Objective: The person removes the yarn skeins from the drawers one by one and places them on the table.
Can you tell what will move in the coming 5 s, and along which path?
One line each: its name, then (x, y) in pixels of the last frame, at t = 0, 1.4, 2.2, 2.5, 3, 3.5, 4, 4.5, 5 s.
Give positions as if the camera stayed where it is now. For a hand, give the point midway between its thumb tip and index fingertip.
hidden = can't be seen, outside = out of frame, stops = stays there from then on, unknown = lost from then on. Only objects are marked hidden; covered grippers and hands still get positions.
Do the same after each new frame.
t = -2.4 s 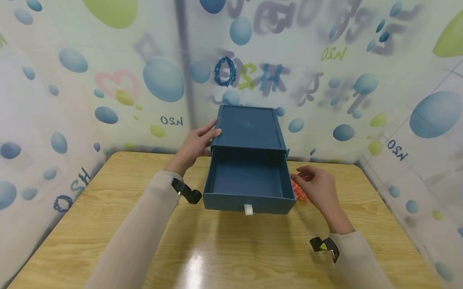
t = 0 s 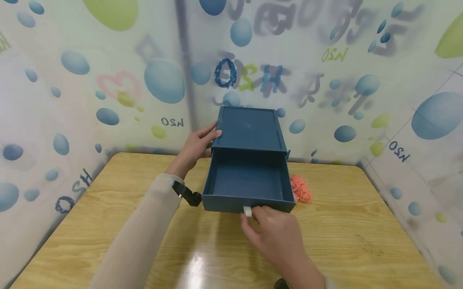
blue top drawer with white tab: (248, 185) (250, 166) (249, 160) stops
blue middle drawer with white tab: hidden hidden (238, 176) (238, 176) (238, 176) (238, 176) (244, 178) (245, 180) (246, 183)
right hand: (246, 222) (247, 186) (245, 172) (244, 170) (243, 178) (241, 189) (243, 189) (243, 193) (243, 198)

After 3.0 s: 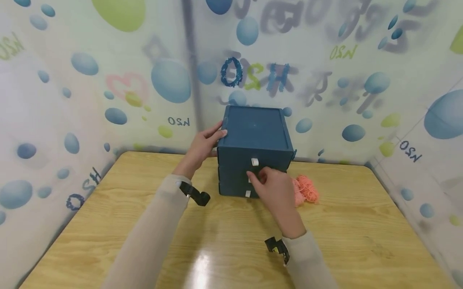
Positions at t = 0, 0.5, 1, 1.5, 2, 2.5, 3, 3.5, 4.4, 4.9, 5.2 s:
blue middle drawer with white tab: (244, 176) (244, 176) (250, 177) (251, 180) (252, 183) (252, 185) (252, 191) stops
round orange yarn skein: hidden hidden hidden (270, 180) (270, 180) (270, 180) (270, 180) (270, 180) (265, 189) stops
right hand: (249, 178) (246, 188) (249, 189) (249, 193) (249, 198) (250, 205) (252, 213) (250, 212) (260, 184) (260, 188) (261, 188)

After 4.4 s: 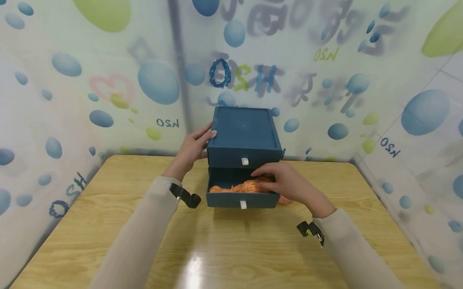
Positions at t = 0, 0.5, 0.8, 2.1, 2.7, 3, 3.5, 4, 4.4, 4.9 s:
round orange yarn skein: (255, 186) (253, 186) (252, 185) (282, 168) (307, 163) (310, 167) (309, 178) (306, 185) stops
right hand: (251, 183) (251, 187) (251, 187) (294, 164) (313, 159) (315, 162) (310, 171) (307, 178) (306, 179) (308, 174)

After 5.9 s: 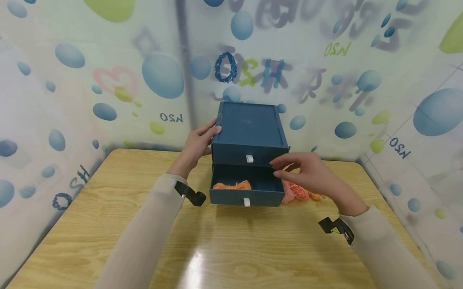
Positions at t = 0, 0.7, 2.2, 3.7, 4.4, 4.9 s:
long wrapped orange yarn skein: (233, 186) (233, 186) (238, 180) (290, 170) (326, 167) (333, 171)
right hand: (269, 171) (233, 183) (242, 183) (298, 174) (333, 170) (339, 173)

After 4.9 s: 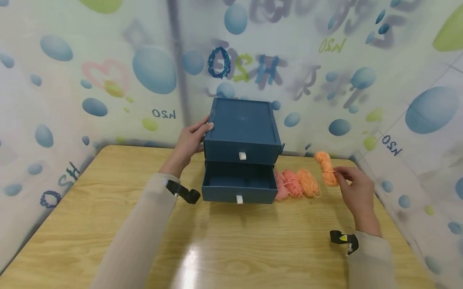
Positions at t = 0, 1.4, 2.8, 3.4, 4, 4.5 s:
long wrapped orange yarn skein: (326, 169) (319, 186) (327, 185) stops
right hand: (332, 170) (323, 183) (274, 193) (241, 211) (239, 207) (238, 197)

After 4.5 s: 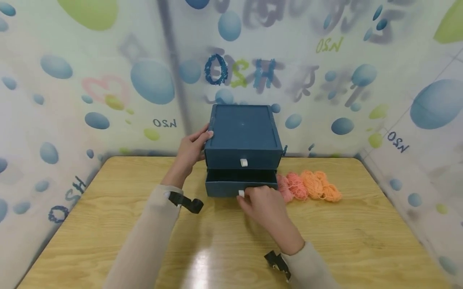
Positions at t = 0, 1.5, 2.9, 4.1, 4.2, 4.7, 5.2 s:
blue bottom drawer with white tab: hidden (233, 192) (241, 201) (239, 215) (240, 216) (240, 219) (240, 222)
right hand: (240, 202) (238, 201) (241, 218) (240, 251) (240, 254) (239, 260) (239, 265)

